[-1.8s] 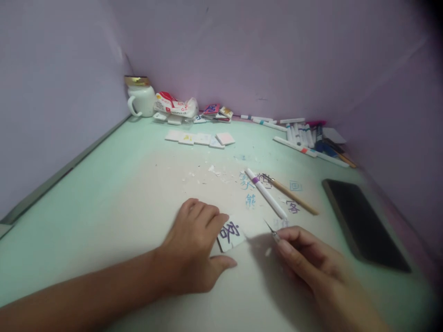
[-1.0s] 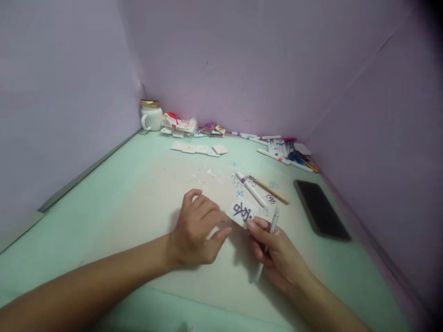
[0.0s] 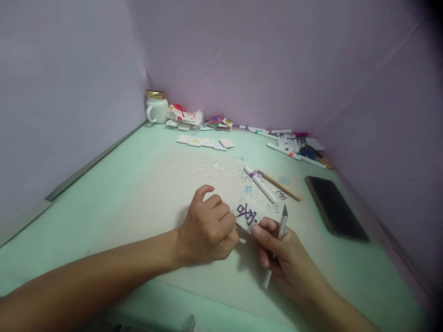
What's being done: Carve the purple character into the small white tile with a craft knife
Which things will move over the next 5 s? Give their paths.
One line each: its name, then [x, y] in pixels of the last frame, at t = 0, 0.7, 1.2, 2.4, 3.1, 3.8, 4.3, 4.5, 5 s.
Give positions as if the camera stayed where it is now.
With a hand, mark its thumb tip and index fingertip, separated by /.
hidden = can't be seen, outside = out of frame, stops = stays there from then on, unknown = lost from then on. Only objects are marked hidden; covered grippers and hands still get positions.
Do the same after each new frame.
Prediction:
white tile with purple character: [246, 217] [233, 223] [232, 227] stops
silver craft knife: [278, 243] [289, 229] [278, 228] [264, 242] [266, 245] stops
left hand: [229, 222]/[227, 230] [209, 212]/[223, 210] [228, 239]/[243, 218] [235, 241]/[234, 220] [237, 241]/[234, 222] [236, 240]/[236, 222] [233, 237]/[238, 221] stops
right hand: [249, 222]/[257, 232] [259, 213]/[258, 208] [266, 220]/[258, 222] [256, 237]/[250, 235] [254, 239]/[257, 249] [256, 237]/[252, 240] [254, 239]/[258, 249] stops

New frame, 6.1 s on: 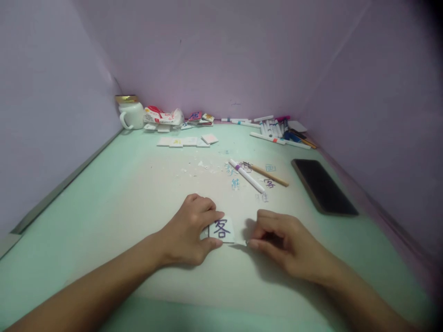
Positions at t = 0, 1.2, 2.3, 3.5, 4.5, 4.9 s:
white tile with purple character: [221, 229] [226, 208] [226, 206] [221, 233] stops
silver craft knife: [267, 242] hidden [258, 226] [262, 251] [263, 256] [262, 261]
left hand: [222, 239]/[226, 220] [219, 222]/[214, 224] [205, 210]/[191, 231] [223, 243]/[227, 223] [225, 243]/[227, 224] [227, 244]/[224, 222]

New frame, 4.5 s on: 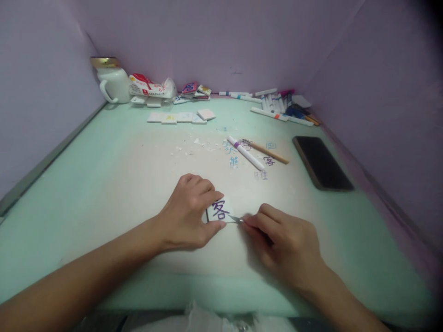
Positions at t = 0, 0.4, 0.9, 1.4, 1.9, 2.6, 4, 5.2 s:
silver craft knife: [260, 230] [259, 234] [264, 224] [260, 227] [261, 226] [259, 227] [302, 213] [279, 212]
left hand: [223, 219]/[224, 202] [225, 220]/[222, 200] [219, 220]/[226, 195] [219, 220]/[226, 197] [219, 221]/[227, 197] [220, 222]/[227, 196] [208, 221]/[229, 201] [217, 222]/[230, 203]
right hand: [252, 222]/[247, 227] [249, 226]/[245, 231] [253, 220]/[251, 222] [249, 221]/[248, 226] [249, 220]/[248, 224] [247, 222]/[247, 226] [257, 210]/[254, 209] [242, 214]/[236, 220]

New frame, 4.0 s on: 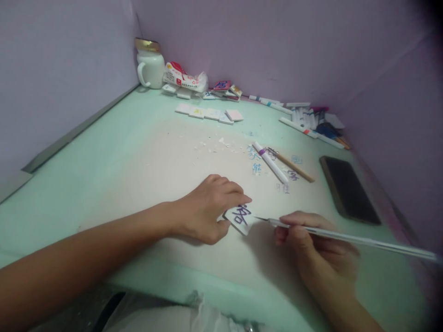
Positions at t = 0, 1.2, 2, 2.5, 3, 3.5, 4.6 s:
silver craft knife: [339, 236] [311, 230] [311, 227] [312, 228] [318, 235] [324, 236] [317, 240]
left hand: [226, 221]/[251, 205] [234, 224]/[250, 208] [233, 225]/[248, 210] [238, 235]/[246, 206] [239, 237]/[246, 205] [240, 242]/[244, 207] [246, 237]/[238, 213]
right hand: [283, 222]/[280, 220] [265, 222]/[259, 227] [268, 220]/[261, 227] [266, 221]/[263, 227] [270, 222]/[269, 234] [274, 222]/[272, 234] [269, 226]/[267, 236]

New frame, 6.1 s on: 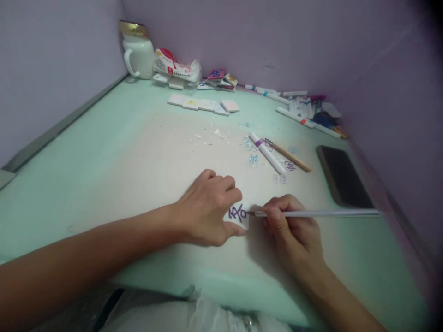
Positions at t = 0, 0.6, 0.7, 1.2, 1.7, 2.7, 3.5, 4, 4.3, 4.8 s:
silver craft knife: [311, 214] [311, 214] [311, 212] [311, 212] [311, 211] [314, 209] [317, 209] [311, 204] [324, 200] [329, 239]
right hand: [269, 207]/[266, 220] [269, 209]/[267, 223] [270, 208]/[267, 223] [268, 208]/[267, 224] [269, 207]/[266, 222] [274, 207]/[268, 219] [274, 207]/[267, 219] [274, 204]/[268, 216] [293, 196]/[281, 210] [276, 227]/[271, 232]

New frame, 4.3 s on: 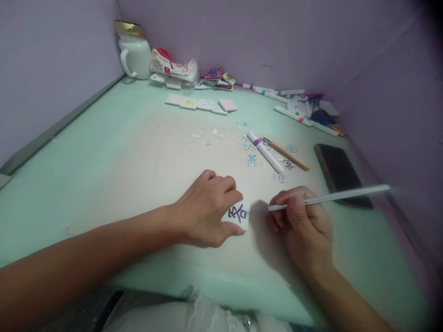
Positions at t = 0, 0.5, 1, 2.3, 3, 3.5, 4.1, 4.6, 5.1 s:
silver craft knife: [321, 199] [327, 238] [317, 236] [320, 232] [318, 236] [319, 234] [315, 247] [296, 206] [287, 228]
right hand: [291, 195]/[279, 209] [275, 226]/[269, 231] [266, 226]/[262, 230] [273, 222]/[268, 230] [265, 226]/[263, 231] [271, 223]/[269, 234] [282, 221]/[276, 208] [285, 207]/[288, 204] [278, 226]/[268, 228]

